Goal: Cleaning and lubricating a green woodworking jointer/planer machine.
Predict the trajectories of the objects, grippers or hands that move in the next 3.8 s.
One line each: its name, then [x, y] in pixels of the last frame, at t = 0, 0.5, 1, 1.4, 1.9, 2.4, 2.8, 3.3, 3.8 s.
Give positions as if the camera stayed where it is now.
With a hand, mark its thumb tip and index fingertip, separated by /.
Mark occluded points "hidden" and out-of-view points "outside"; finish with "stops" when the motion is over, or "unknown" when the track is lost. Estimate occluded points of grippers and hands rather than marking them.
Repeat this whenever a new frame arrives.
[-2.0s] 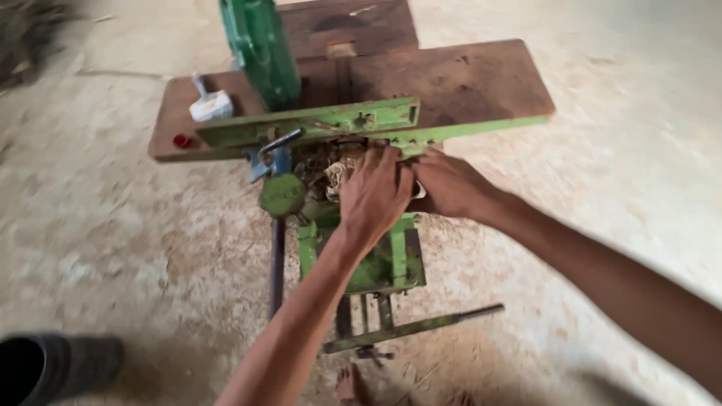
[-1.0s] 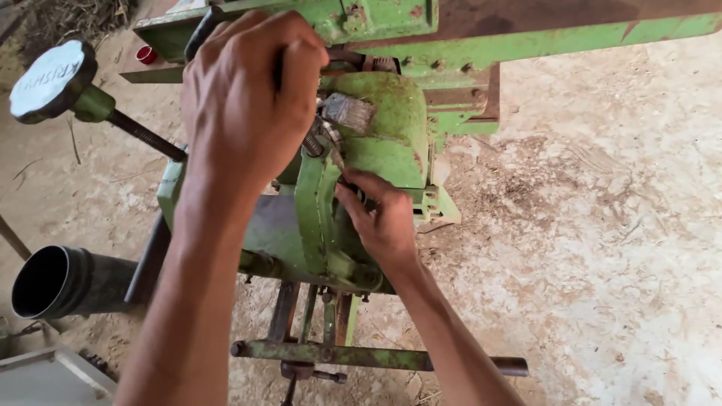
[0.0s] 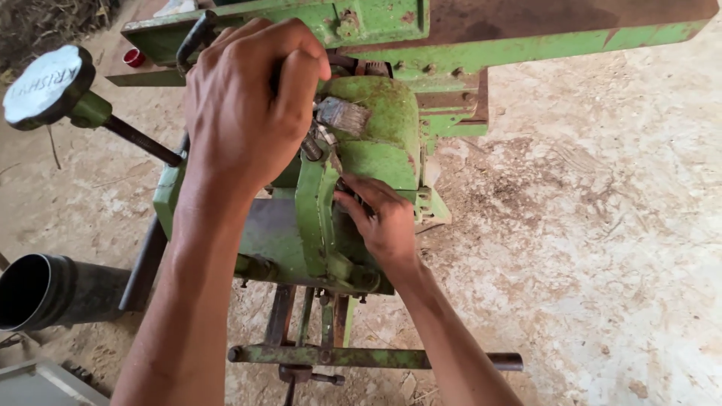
grey-handled paintbrush with dark bristles: [331, 112] [335, 108] [415, 128] [444, 174] [440, 207] [435, 205] [469, 231] [418, 188] [419, 238]
green scalloped clamp knob: [271, 81] [266, 87] [273, 83] [269, 83] [265, 75] [257, 68] [261, 78] [252, 57] hidden
left hand: [299, 54]/[313, 70] [294, 56]/[312, 78] [300, 62]/[311, 73] [294, 62]/[311, 74] [282, 53]/[295, 69] [277, 46]/[288, 63] [285, 43]/[298, 58] [269, 29]/[281, 53] [276, 20]/[277, 70]
right hand: [339, 197]/[348, 178] [336, 110]/[345, 91] [387, 135]/[402, 118] [446, 156]/[423, 149] [449, 163]/[425, 193] [434, 171]/[420, 192] [445, 205]/[450, 218] [416, 153]/[419, 191] [405, 202]/[409, 237]

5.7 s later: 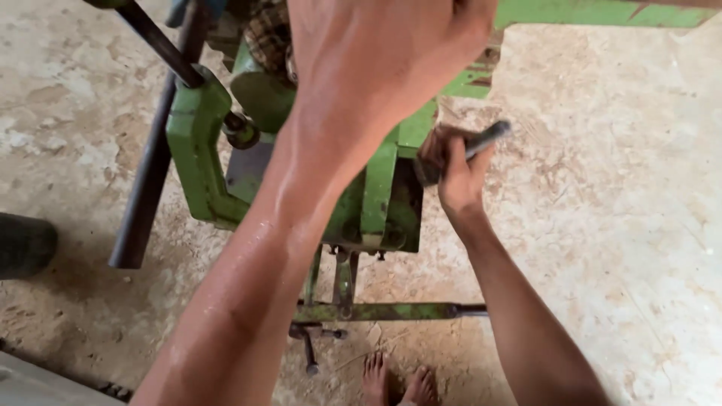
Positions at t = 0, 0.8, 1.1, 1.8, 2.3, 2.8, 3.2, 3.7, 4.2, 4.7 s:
grey-handled paintbrush with dark bristles: [453, 156] [452, 136] [451, 198] [485, 149] [515, 156] [499, 139] [496, 170] [503, 210] [464, 289] [504, 261]
green scalloped clamp knob: hidden hidden hidden hidden hidden [385, 23] [399, 6] outside outside hidden
left hand: outside/[441, 19] outside/[438, 15] outside/[431, 21] outside/[468, 20] outside [294, 64]/[261, 105] outside/[457, 21] outside/[477, 19] outside unknown
right hand: [466, 126]/[458, 158] [455, 116]/[450, 140] [449, 167]/[445, 195] [541, 130]/[511, 164] [569, 133]/[532, 159] [546, 141]/[512, 156] [552, 145]/[512, 165] [540, 177]/[508, 194] [460, 241]/[452, 240] [492, 240]/[480, 233]

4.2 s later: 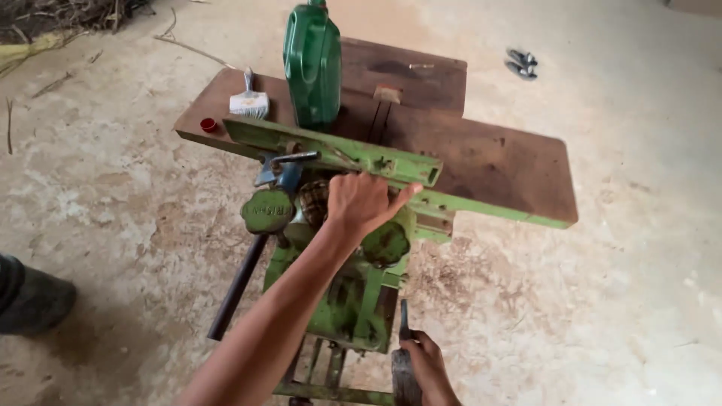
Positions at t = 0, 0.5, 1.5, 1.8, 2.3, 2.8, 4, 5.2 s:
grey-handled paintbrush with dark bristles: [404, 359] [426, 346] [399, 361] [397, 353] [353, 391] [335, 398] [319, 306] [319, 306]
green scalloped clamp knob: [385, 244] [413, 210] [380, 234] [389, 233] [388, 238] [387, 227] [399, 229] [400, 229]
left hand: [411, 185]/[370, 198] [439, 268]/[412, 254] [359, 230]/[403, 260] [387, 230]/[374, 217] [382, 229]/[406, 228] [394, 226]/[397, 225] [353, 203]/[332, 202] [335, 204]/[308, 216]
right hand: [405, 332]/[403, 331] [423, 334]/[419, 330] [404, 346]/[407, 345] [398, 336]/[406, 325] [359, 370]/[378, 365] [331, 383]/[338, 380] [376, 229]/[409, 248] [389, 237]/[393, 190]

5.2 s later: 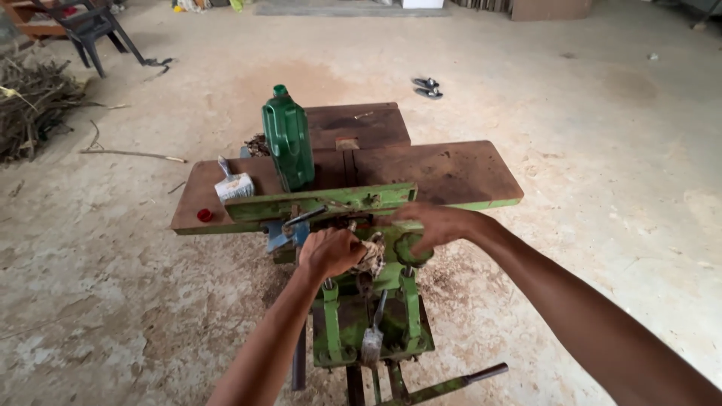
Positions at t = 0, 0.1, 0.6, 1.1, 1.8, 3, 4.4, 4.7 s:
right hand: [410, 256]/[398, 221] [402, 247]/[423, 228] [397, 259]/[422, 245] [403, 257]/[430, 245] [393, 271]/[389, 258] [385, 243]/[407, 230] [375, 265]/[380, 262] [407, 242]/[420, 242]

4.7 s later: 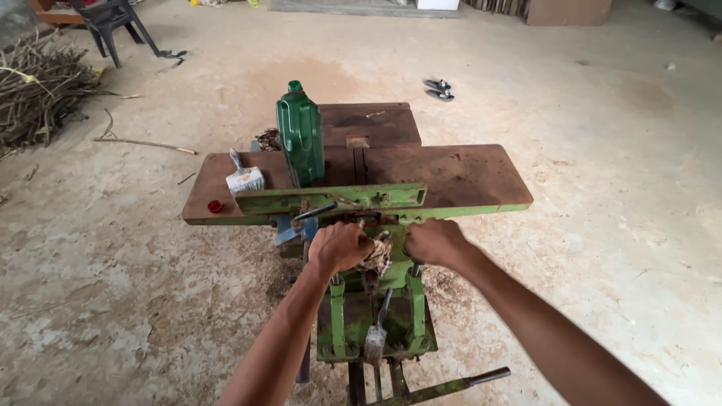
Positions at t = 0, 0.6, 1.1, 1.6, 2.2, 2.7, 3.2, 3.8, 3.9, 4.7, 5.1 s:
left hand: [371, 241]/[352, 257] [365, 233]/[348, 253] [361, 216]/[345, 248] [354, 210]/[352, 248] [359, 211]/[351, 249] [360, 213]/[352, 249] stops
right hand: [417, 246]/[429, 246] [391, 249]/[392, 249] [394, 260]/[397, 252] [397, 239]/[405, 226] [406, 262]/[439, 253] [415, 272]/[420, 247] [413, 272]/[406, 246] [410, 276]/[399, 247] [404, 279]/[401, 264] [385, 274]/[400, 282] [397, 266]/[399, 240]

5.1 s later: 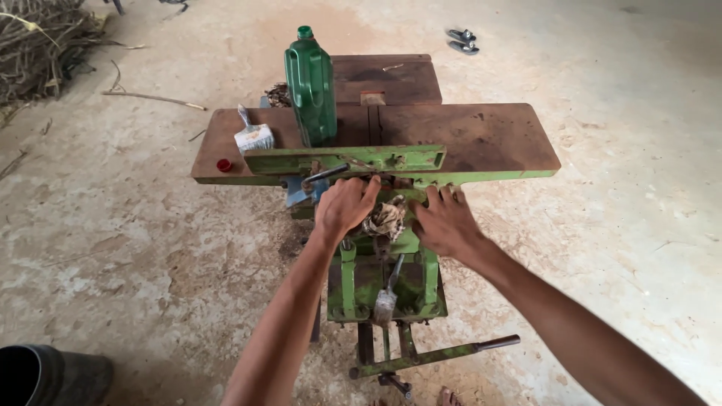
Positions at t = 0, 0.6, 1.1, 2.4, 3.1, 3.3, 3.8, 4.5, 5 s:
crumpled checkered rag: [386, 219] [386, 219] [386, 219] [386, 219] [386, 219] [386, 219] [386, 219] [389, 243] [383, 295]
left hand: [378, 177]/[359, 207] [379, 183]/[358, 211] [380, 183]/[359, 212] [380, 179]/[360, 208] [359, 160]/[376, 189] [367, 169]/[365, 199] [386, 185]/[374, 163] [395, 237]/[385, 227] [383, 316]/[385, 301]
right hand: [416, 229]/[419, 201] [406, 220]/[428, 197] [417, 224]/[446, 213] [438, 235]/[439, 227] [434, 235]/[415, 212] [416, 190]/[424, 173] [402, 184]/[416, 154] [415, 267]/[417, 261] [405, 319]/[391, 310]

